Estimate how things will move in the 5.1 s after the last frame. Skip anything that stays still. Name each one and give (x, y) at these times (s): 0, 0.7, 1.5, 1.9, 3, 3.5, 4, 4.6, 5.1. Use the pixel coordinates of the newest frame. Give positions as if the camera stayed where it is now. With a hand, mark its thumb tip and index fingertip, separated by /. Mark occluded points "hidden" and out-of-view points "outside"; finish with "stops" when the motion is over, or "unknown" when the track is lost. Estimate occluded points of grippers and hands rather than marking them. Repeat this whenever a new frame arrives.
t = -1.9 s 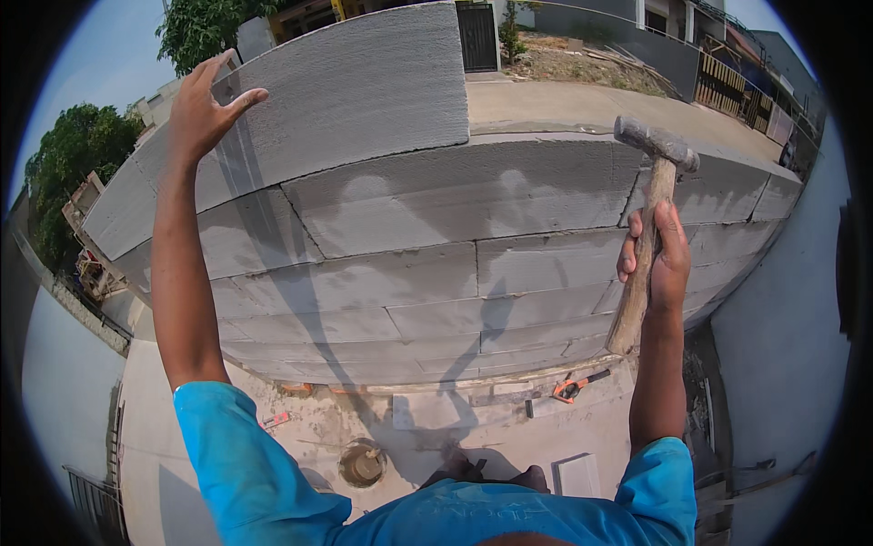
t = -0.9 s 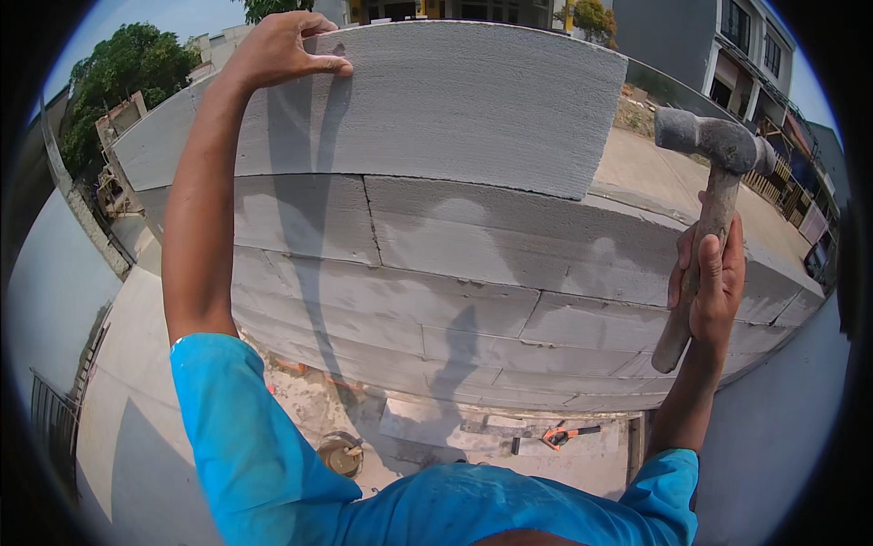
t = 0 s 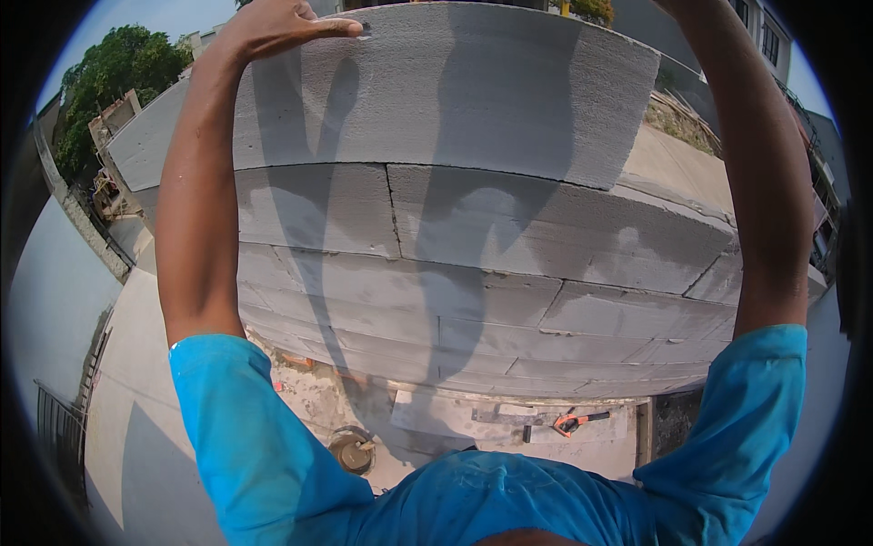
hammer with wooden handle: hidden hidden hidden hidden hidden (538, 431) (453, 436) (416, 422) hidden
trowel with wooden handle: (359, 448) (359, 448) (359, 448) (359, 448) (359, 448) (359, 448) (359, 448) (370, 449) (389, 448)
left hand: (359, 52)/(323, 21) (444, 44)/(377, 15) (475, 43)/(398, 15) (441, 55)/(376, 20) (373, 57)/(344, 19) (422, 434)/(424, 428) (374, 495)/(376, 503) (365, 475)/(362, 474) (357, 472)/(350, 462)
right hand: outside outside outside outside (670, 9)/(642, 1) (537, 449)/(548, 426) (464, 446)/(471, 440) (391, 449)/(402, 445) (411, 468)/(406, 455)

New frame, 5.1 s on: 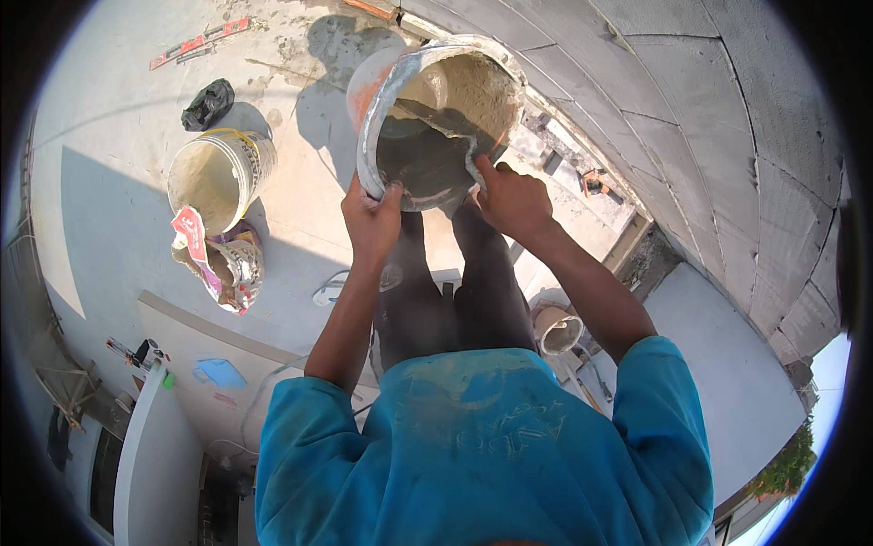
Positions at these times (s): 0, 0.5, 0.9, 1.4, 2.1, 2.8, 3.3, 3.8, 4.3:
orange mortar bucket: (436, 120) (687, 219) (715, 244) (642, 223) (584, 247) (583, 268) (670, 319) (747, 347) (676, 293)
trowel with wooden handle: (471, 147) (568, 200) (653, 240) hidden hidden hidden (685, 229) (618, 229) (828, 170)
left hand: (396, 185)/(383, 158) (588, 235)/(587, 193) (638, 247)/(642, 217) (541, 252)/(528, 218) (474, 285)/(456, 254) (468, 289)/(455, 273) (554, 316)/(551, 295) (669, 321)/(680, 298) (562, 295)/(548, 260)
right hand: (491, 193)/(487, 165) (590, 286)/(594, 251) (689, 302)/(679, 303) unknown

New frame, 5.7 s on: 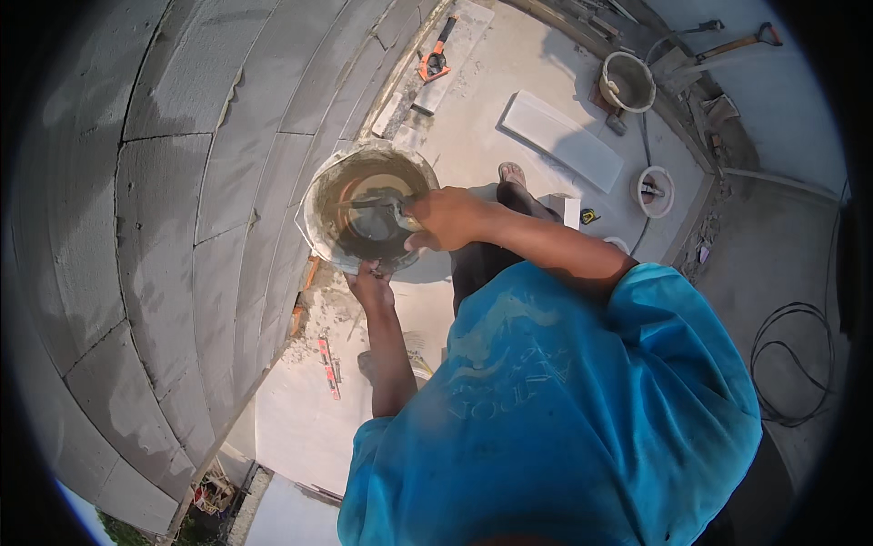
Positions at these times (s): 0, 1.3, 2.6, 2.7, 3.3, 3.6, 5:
orange mortar bucket: (370, 205) (438, 174) stops
trowel with wooden handle: (391, 212) (437, 162) stops
light grey concrete block: (562, 141) (562, 130) (560, 117) (561, 116) outside hidden hidden
left hand: (373, 260)/(352, 245) (496, 104)/(482, 114) (509, 107)/(515, 86) (515, 108)/(518, 85) outside/(381, 9) unknown
right hand: (413, 248)/(415, 218) (616, 183)/(611, 195) (635, 185)/(629, 174) (642, 180)/(634, 168) (656, 66)/(636, 65) unknown

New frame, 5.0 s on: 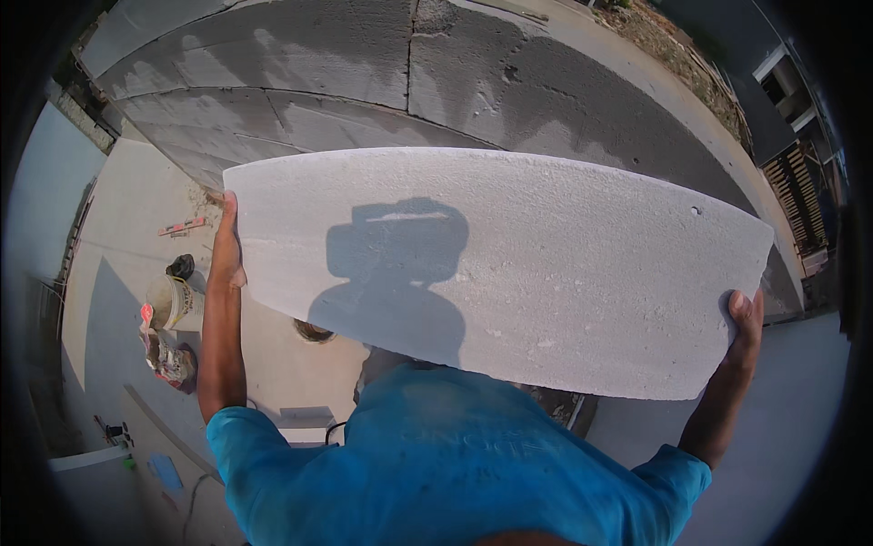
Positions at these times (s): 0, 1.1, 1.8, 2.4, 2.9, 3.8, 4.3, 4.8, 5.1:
orange mortar bucket: (314, 329) (314, 329) (314, 329) (314, 329) (314, 329) (319, 319) (381, 301) (453, 289) (492, 284)
trowel with wooden handle: (332, 320) (332, 320) (332, 320) (332, 320) (332, 320) (339, 325) (411, 301) (510, 309) (630, 266)
light grey concrete block: (491, 266) (380, 315) (428, 296) (426, 303) (431, 323) stops
left hand: (229, 191)/(263, 188) (393, 329)/(397, 344) (414, 313)/(393, 330) (437, 315)/(414, 333) (345, 345)/(355, 355) (316, 352)/(309, 346) (382, 356)/(344, 341) (424, 344)/(411, 321) (454, 340)/(437, 305)
right hand: (742, 299)/(739, 269) (471, 383)/(474, 360) (484, 364)/(492, 345) (507, 359)/(518, 346) (498, 392)/(503, 391) (337, 338)/(345, 328) (430, 331)/(439, 304) (561, 345)/(551, 346) (712, 332)/(680, 338)

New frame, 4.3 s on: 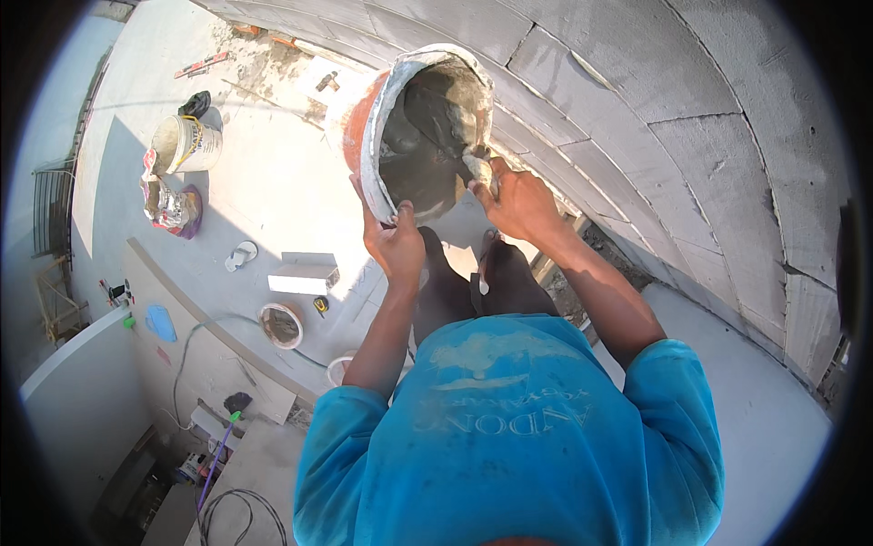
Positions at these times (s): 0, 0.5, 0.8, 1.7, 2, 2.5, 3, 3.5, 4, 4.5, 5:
orange mortar bucket: (420, 136) (530, 146) (583, 159) (502, 201) (506, 193) (594, 206) (628, 251) (665, 239) (676, 257) (651, 249) (657, 254)
trowel with wooden handle: (457, 147) (578, 187) (748, 205) hidden hidden (691, 203) (581, 249) (732, 261) hidden hidden hidden
left hand: (406, 209)/(359, 181) (472, 206)/(459, 170) (514, 213)/(501, 158) (457, 274)/(436, 233) (453, 261)/(434, 215) (551, 256)/(540, 202) (580, 305)/(587, 252) (619, 276)/(616, 237) (632, 301)/(630, 257) (606, 298)/(602, 258) (614, 296)/(611, 253)
right hand: (477, 190)/(497, 158) (647, 274)/(629, 268) (801, 369)/(771, 349) unknown

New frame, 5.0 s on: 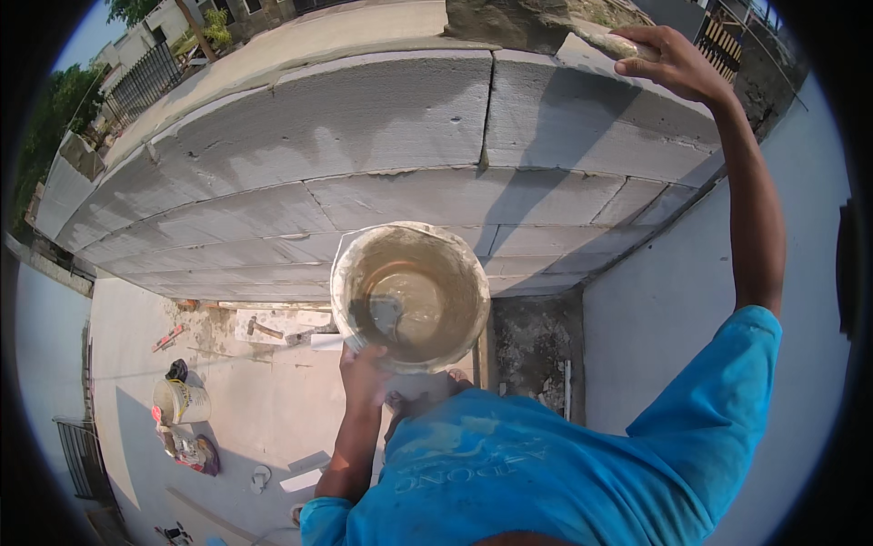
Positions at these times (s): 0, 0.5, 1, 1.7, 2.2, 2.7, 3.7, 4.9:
orange mortar bucket: (411, 296) (452, 301) (456, 298) (501, 311) (564, 297) (565, 290) (539, 293) (605, 286)
trowel with wooden handle: (539, 25) (576, 94) (546, 53) (581, 314) (572, 329) (659, 251) (638, 52) (634, 310)
left hand: (380, 352)/(369, 328) (409, 341)/(402, 314) (405, 319)/(411, 295) (452, 328)/(465, 304) (522, 336)/(531, 288) (517, 304)/(519, 281) (495, 315)/(495, 295) (562, 300)/(565, 279)
right hand: (613, 62)/(613, 22) (612, 172)/(614, 145) (608, 68)/(628, 85) (594, 368)/(619, 354) (564, 356)/(579, 353) (697, 290)/(683, 298) (695, 97)/(695, 64) (655, 338)/(647, 340)

